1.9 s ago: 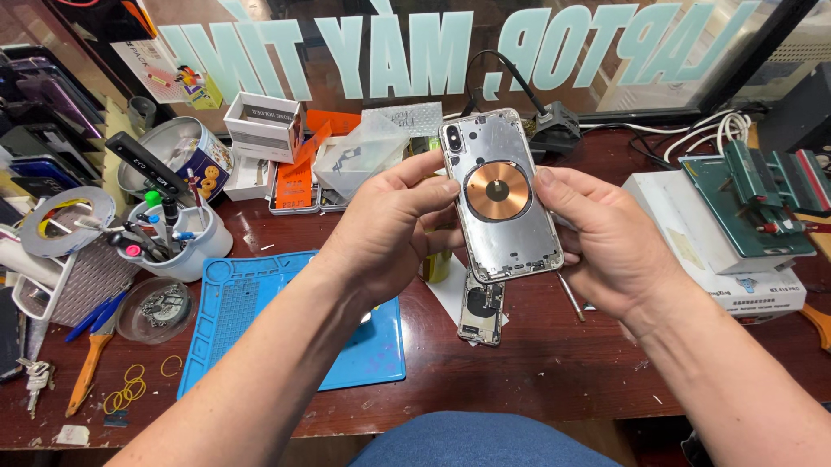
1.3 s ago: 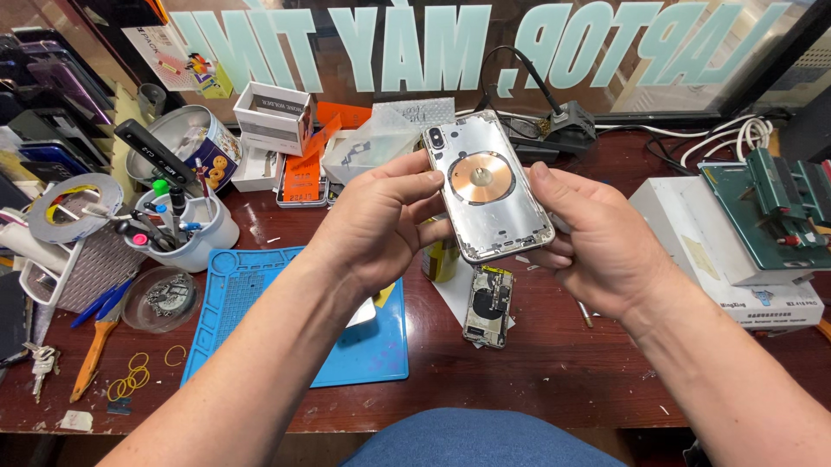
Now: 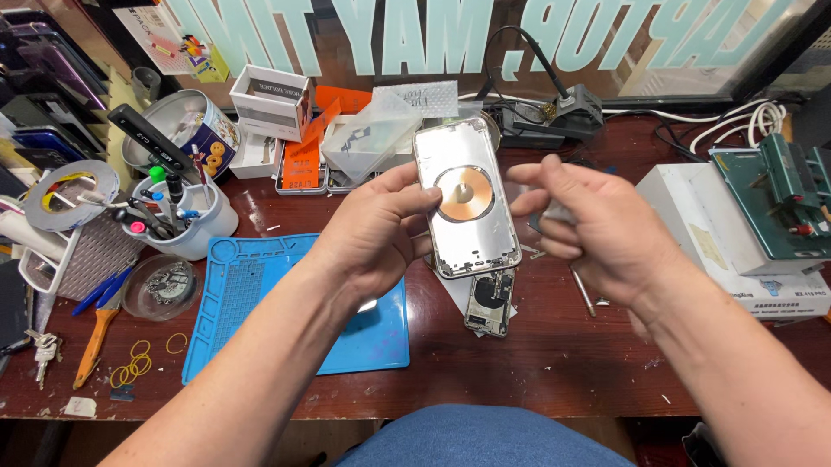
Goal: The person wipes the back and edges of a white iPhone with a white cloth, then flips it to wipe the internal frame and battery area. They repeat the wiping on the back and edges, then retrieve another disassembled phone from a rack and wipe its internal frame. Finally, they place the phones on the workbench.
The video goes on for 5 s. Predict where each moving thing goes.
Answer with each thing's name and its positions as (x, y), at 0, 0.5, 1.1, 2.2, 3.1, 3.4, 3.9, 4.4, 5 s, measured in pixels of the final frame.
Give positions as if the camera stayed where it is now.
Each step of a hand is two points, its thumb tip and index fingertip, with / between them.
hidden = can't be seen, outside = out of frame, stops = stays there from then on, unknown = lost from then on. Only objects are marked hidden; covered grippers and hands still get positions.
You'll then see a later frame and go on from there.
silver phone housing with copper coil: (466, 196) (410, 266) (403, 293) (493, 288) (474, 313) (467, 323) stops
small crumpled white cloth: (556, 214) (574, 295) (562, 303) stops
disassembled phone with black coil: (490, 300) (490, 300) (485, 276) (580, 268) (610, 301) (624, 286) (535, 249) (421, 208) (471, 199)
white iPhone back glass panel: hidden hidden hidden (588, 260) (565, 295) (563, 284) (540, 262) (481, 232) (456, 224)
yellow spray can: (449, 218) (449, 218) (449, 218) (449, 218) (449, 218) (445, 215) (263, 153) (254, 174) (255, 180)
left hand: (439, 187)/(448, 164) (390, 262)/(394, 247) (386, 289)/(392, 273) (466, 281)/(477, 264) (462, 294)/(423, 279) (466, 212)/(425, 184) (281, 137)/(233, 130) (275, 177)/(218, 158) (407, 179)/(482, 191)
right hand: (551, 164)/(517, 184) (578, 289)/(588, 270) (471, 312)/(519, 254) (640, 277)/(565, 257) (600, 291)/(553, 292) (601, 283)/(553, 281) (583, 250)/(532, 253) (507, 231)/(481, 231) (476, 227)/(490, 235)

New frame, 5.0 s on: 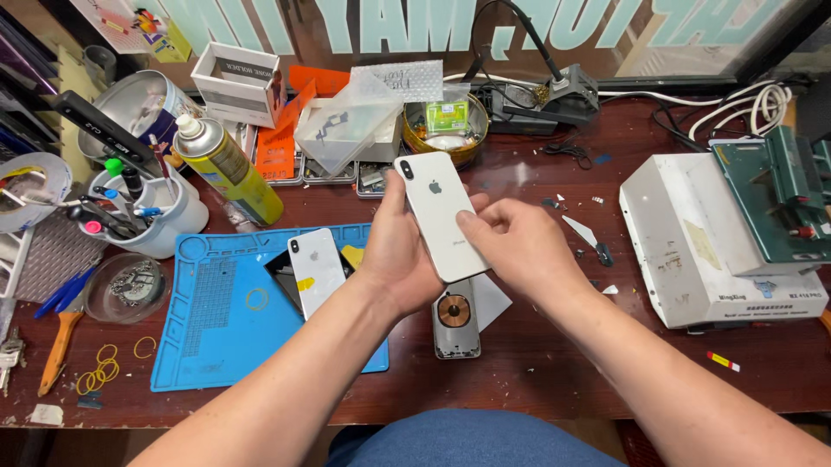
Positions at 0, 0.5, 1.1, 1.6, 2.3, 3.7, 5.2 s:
disassembled phone with black coil: (441, 217) (508, 233) (498, 255) (443, 250) (380, 235) hidden hidden
white iPhone back glass panel: (441, 217) (520, 230) (510, 252) (511, 229) (518, 255) (417, 243) (433, 253)
white iPhone with yellow tape: (317, 271) (317, 271) (317, 271) (317, 271) (317, 271) (354, 264) (363, 266)
left hand: (387, 169)/(468, 182) (510, 200)/(544, 198) (501, 229)/(528, 222) (412, 220)/(453, 236) (383, 235)/(364, 229) (313, 245)/(348, 231) (308, 242)/(352, 229)
right hand: (462, 221)/(478, 226) (507, 251)/(517, 156) (507, 264)/(504, 181) (508, 227)/(524, 188) (515, 241)/(526, 222) (431, 205)/(406, 199) (456, 189)/(419, 201)

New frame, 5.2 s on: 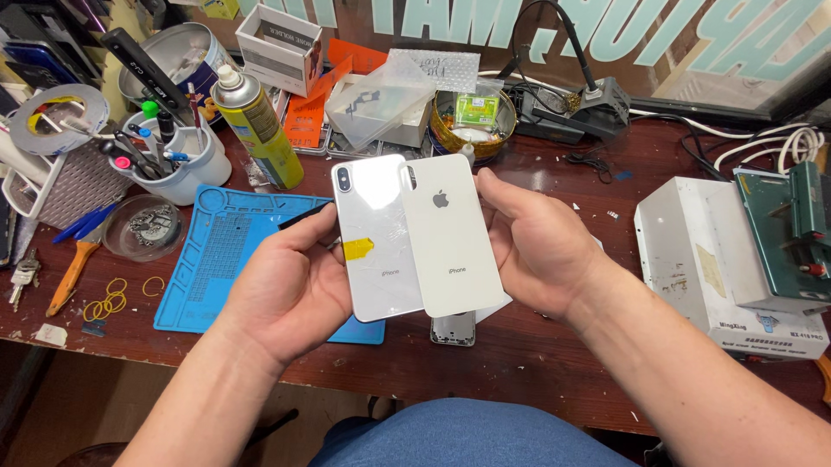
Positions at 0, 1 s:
right hand: (485, 174)/(445, 182) (481, 197)/(443, 193)

